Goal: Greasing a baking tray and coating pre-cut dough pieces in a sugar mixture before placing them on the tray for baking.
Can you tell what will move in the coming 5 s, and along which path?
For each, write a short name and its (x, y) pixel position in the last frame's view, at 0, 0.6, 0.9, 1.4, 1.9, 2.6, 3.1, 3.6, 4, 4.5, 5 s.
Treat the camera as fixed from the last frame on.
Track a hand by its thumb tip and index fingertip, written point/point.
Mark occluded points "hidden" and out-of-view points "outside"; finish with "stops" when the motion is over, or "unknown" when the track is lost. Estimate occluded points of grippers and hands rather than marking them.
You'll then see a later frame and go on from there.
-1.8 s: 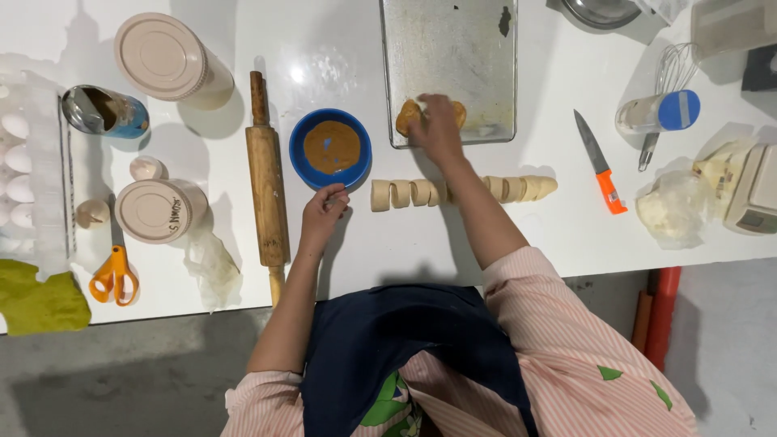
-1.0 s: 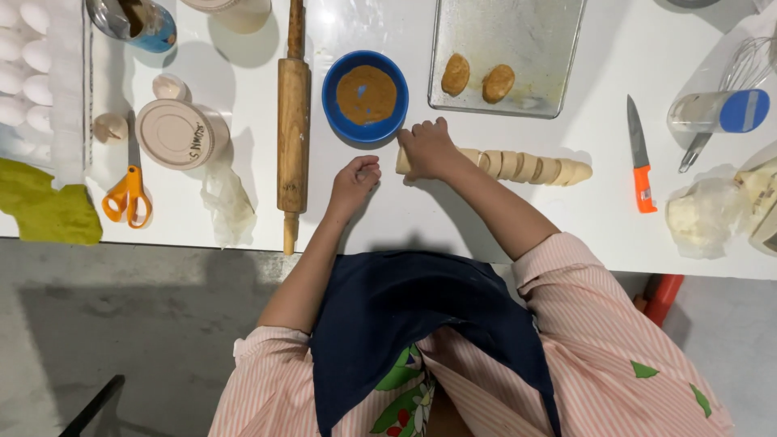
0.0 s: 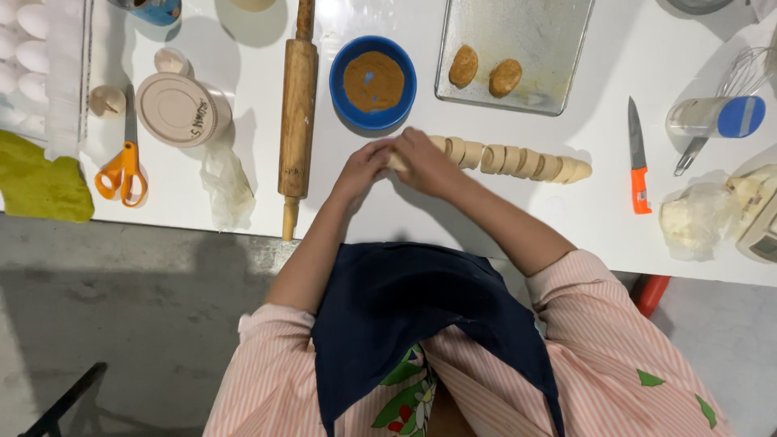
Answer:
cut dough piece: (396, 160) (386, 104) (377, 68) (363, 74) (365, 76) (375, 74) (375, 67) (378, 77) (380, 73) (367, 73) (366, 91)
left hand: (384, 152)/(391, 142) (382, 108)/(371, 83) (372, 71)/(363, 58) (344, 83)/(341, 62) (350, 98)/(344, 78) (350, 101)/(340, 79) (352, 101)/(342, 80) (352, 102)/(343, 80) stops
right hand: (396, 173)/(391, 148) (396, 107)/(399, 96) (388, 62)/(393, 58) (375, 96)/(363, 72) (373, 98)/(361, 79) (380, 76)/(384, 54) (375, 82)/(382, 50) (383, 90)/(378, 59) (383, 88)/(381, 49) (364, 82)/(372, 56) (374, 103)/(367, 76)

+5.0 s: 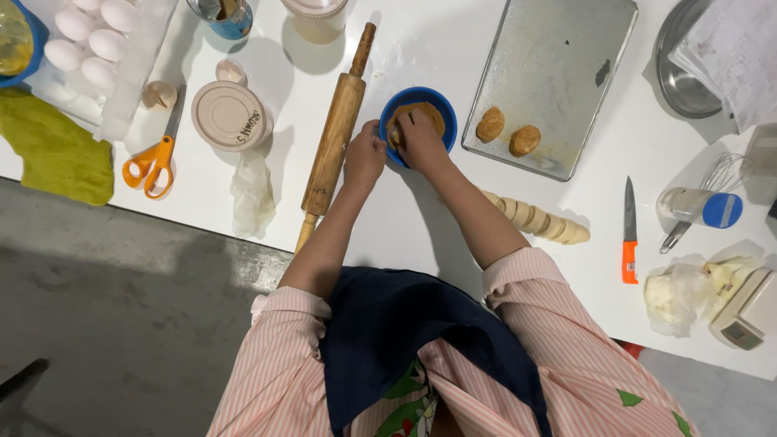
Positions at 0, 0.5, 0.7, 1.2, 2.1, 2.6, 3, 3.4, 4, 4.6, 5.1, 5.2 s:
cut dough piece: (396, 131) (414, 138) (412, 140) (409, 138) (410, 143) (411, 141) (406, 136) (405, 135) (403, 139) (401, 143) (419, 131) (417, 131)
right hand: (399, 143)/(399, 118) (419, 151)/(408, 120) (423, 140)/(411, 123) (413, 147)/(408, 125) (408, 156)/(409, 132) (416, 133)/(418, 118) (407, 146)/(406, 121) (403, 150)/(406, 119) (400, 147)/(405, 126) (398, 154)/(395, 131) (417, 139)/(427, 114) (414, 140)/(426, 112)

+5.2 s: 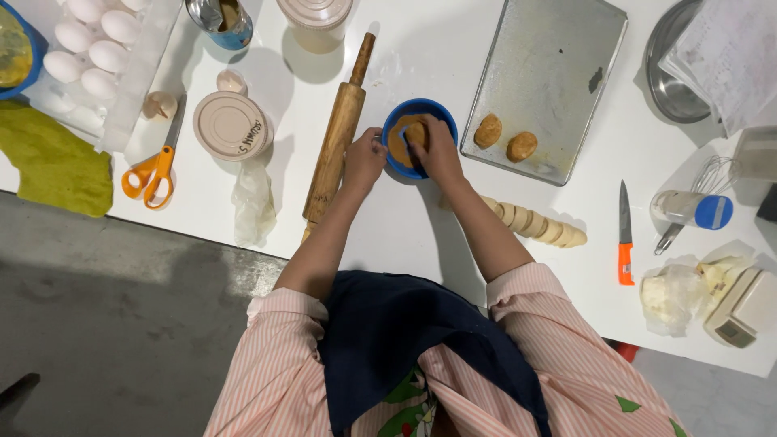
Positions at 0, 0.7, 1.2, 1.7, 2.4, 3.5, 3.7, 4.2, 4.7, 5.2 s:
blue bowl of brown sugar mixture: (419, 137) (420, 137) (422, 138) (436, 127) (436, 127) (436, 127) (436, 127) (436, 127) (424, 129) (418, 147)
cut dough piece: (415, 134) (414, 141) (463, 135) (551, 157) (558, 150) stops
cut dough piece: (446, 197) (446, 197) (446, 197) (446, 197) (452, 186) (464, 182) (468, 179) (459, 135) (445, 141) (445, 141)
left hand: (384, 148)/(384, 133) (383, 148)/(383, 132) (382, 148)/(378, 131) (378, 144)/(370, 125) (381, 142)/(372, 119) (380, 150)/(370, 129) (381, 150)/(371, 128) (393, 153)/(384, 130) (399, 139)/(384, 119) (371, 120)/(361, 109)
right hand: (412, 143)/(423, 115) (409, 148)/(416, 124) (468, 130)/(467, 123) (545, 149)/(559, 145) (445, 205)/(441, 181) (443, 179)/(442, 169) (448, 185)/(448, 175) (443, 135)/(444, 117) (454, 133)/(463, 115) (454, 145)/(456, 129)

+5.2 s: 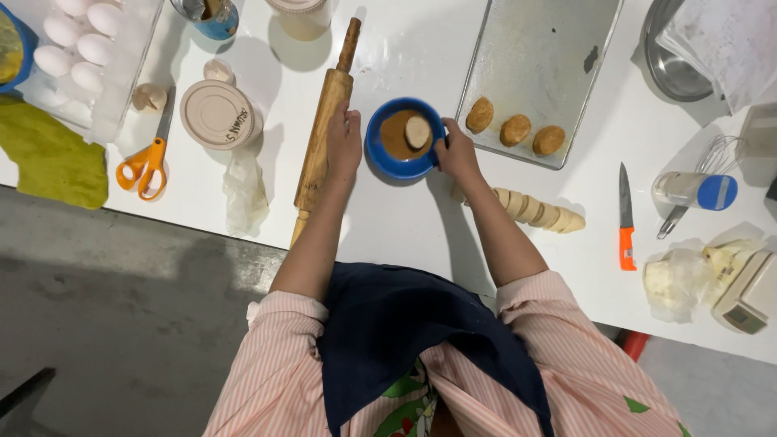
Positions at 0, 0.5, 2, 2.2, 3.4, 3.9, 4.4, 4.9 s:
cut dough piece: (416, 131) (416, 131) (395, 141) (402, 138) (396, 147) (402, 141) (402, 143) (399, 148)
left hand: (354, 111)/(346, 101) (358, 115)/(351, 105) (360, 136)/(356, 129) (360, 136)/(357, 129) (381, 143)/(382, 131) stops
right hand: (442, 135)/(444, 118) (439, 139)/(439, 121) (399, 141)/(408, 130) (410, 136)/(414, 123) (396, 156)/(398, 137) (403, 156)/(410, 124) (401, 153)/(408, 129) (400, 163)/(398, 134)

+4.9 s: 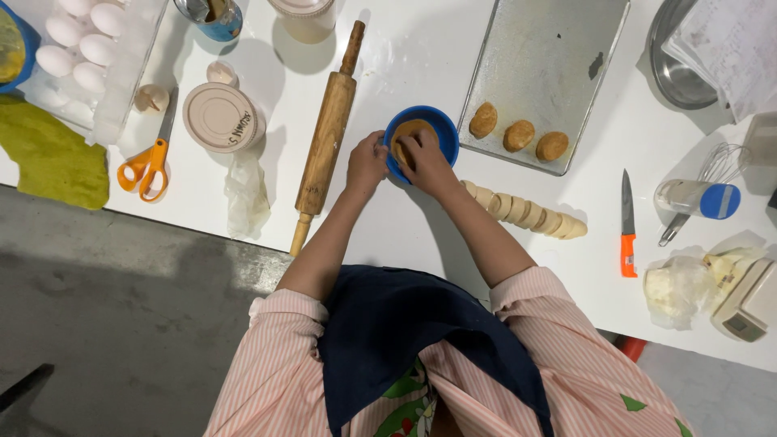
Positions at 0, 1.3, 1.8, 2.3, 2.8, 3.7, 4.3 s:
cut dough piece: (403, 151) (409, 155) (416, 151) (413, 151) (405, 148) (421, 134) (407, 153)
right hand: (402, 164)/(400, 136) (407, 166)/(418, 141) (415, 164)/(427, 145) (417, 164)/(427, 145) (406, 160)/(414, 139) (410, 139)/(426, 135) (410, 150)/(418, 140)

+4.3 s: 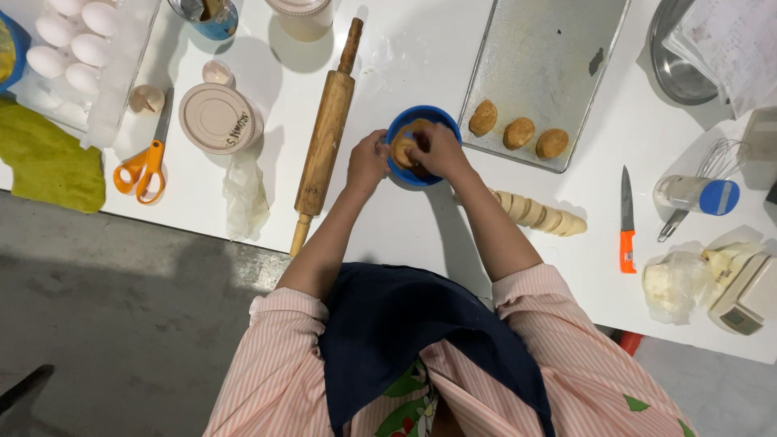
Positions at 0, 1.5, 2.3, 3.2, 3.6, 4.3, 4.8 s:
cut dough piece: (407, 151) (417, 164) (506, 71) (498, 79) stops
cut dough piece: (466, 191) (466, 191) (466, 191) (467, 185) (466, 183) (419, 146) (413, 149)
right hand: (410, 148)/(418, 138) (418, 173)/(417, 155) (510, 67)/(511, 70) (464, 197)/(460, 187) (463, 193)/(460, 183) (428, 162)/(427, 143) (415, 168)/(414, 142)

